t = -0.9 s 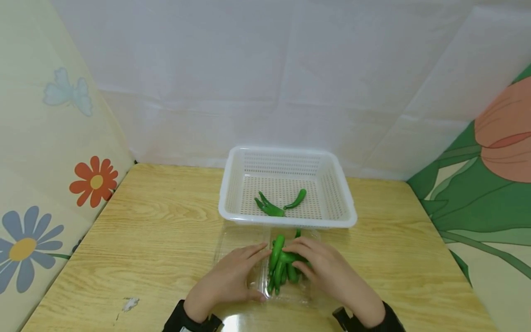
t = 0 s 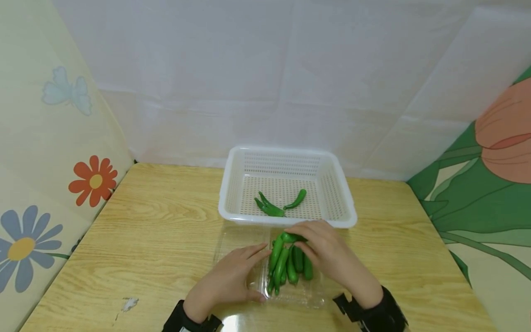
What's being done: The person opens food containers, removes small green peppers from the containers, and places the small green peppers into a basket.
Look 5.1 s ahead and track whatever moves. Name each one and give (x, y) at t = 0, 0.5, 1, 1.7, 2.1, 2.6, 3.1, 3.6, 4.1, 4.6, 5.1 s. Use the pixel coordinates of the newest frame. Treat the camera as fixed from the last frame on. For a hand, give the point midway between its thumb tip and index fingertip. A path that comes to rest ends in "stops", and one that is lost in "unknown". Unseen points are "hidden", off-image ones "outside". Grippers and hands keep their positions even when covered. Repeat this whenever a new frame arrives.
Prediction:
small green pepper: (293, 238) (296, 230) (300, 223) (304, 217) stops
right hand: (302, 239) (305, 232) (310, 225) (314, 218) (315, 217) (317, 214) (318, 214) (320, 213) (320, 214) (318, 218) (312, 229)

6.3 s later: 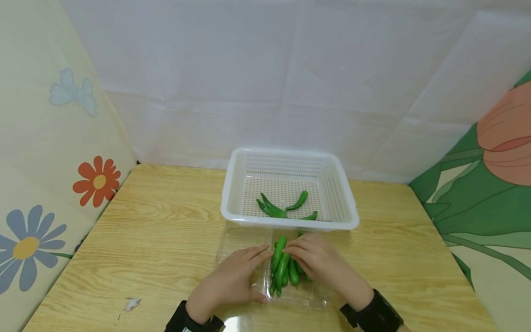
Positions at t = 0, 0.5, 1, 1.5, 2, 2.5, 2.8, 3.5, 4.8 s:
curved green pepper: (278, 252) (278, 252) (278, 252) (278, 252) (278, 250) (278, 250) (280, 248) (282, 247) (293, 232)
right hand: (299, 255) (296, 265) (296, 266) (294, 265) (295, 266) (295, 265) (297, 261) (303, 253) (313, 228)

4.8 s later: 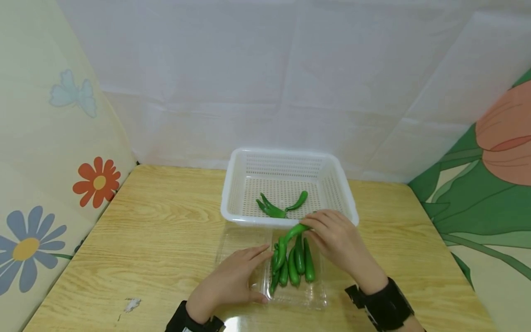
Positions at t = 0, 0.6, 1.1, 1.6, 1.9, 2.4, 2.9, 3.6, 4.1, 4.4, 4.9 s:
curved green pepper: (293, 231) (302, 217) (305, 216) (311, 214) (313, 213) (315, 213) (315, 215) (311, 216) (300, 209) stops
right hand: (313, 228) (318, 217) (322, 216) (330, 215) (332, 215) (332, 214) (332, 215) (332, 216) (332, 217) (331, 218) (327, 221)

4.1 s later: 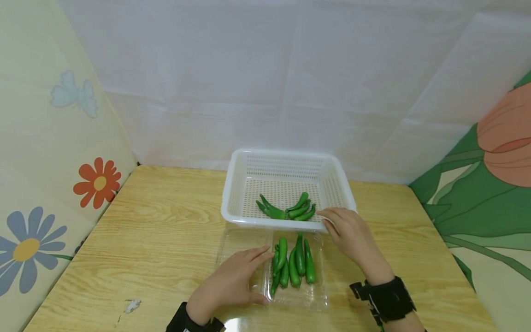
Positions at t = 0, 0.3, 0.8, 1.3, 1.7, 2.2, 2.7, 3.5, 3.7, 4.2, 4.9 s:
right hand: (332, 218) (331, 220) (327, 223) (321, 235) (315, 242) (310, 251) (311, 261) (313, 267) (312, 267) (308, 269) (306, 273)

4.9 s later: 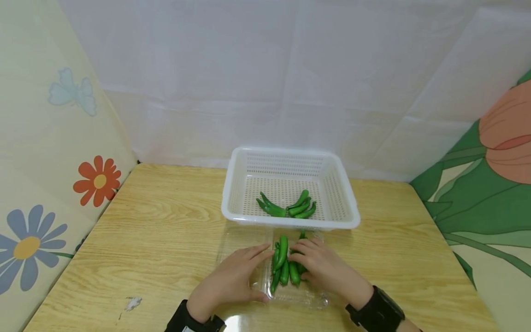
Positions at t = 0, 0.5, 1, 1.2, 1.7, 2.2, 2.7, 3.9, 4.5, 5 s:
bunch of two green peppers: (296, 263) (296, 262) (297, 262) (296, 261) (297, 259) (297, 257) (298, 255) (301, 254) (306, 242) (309, 232)
right hand: (306, 271) (305, 270) (306, 266) (307, 266) (304, 263) (304, 261) (303, 262) (305, 261) (311, 248) (313, 238)

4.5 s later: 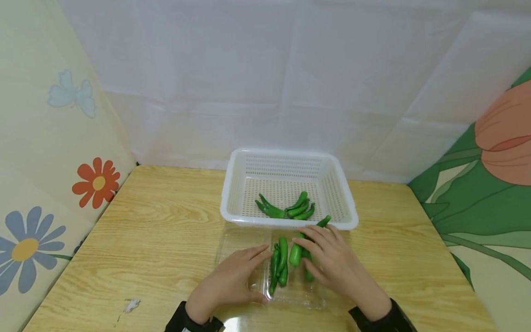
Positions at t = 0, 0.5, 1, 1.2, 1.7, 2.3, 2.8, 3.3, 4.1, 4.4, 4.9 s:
bunch of two green peppers: (304, 243) (307, 233) (308, 226) (310, 222) (313, 216) (315, 213) (315, 210) (314, 209) (311, 211) stops
right hand: (309, 249) (312, 239) (312, 231) (313, 227) (318, 219) (321, 215) (322, 211) (321, 209) (322, 209) (322, 210) (321, 215)

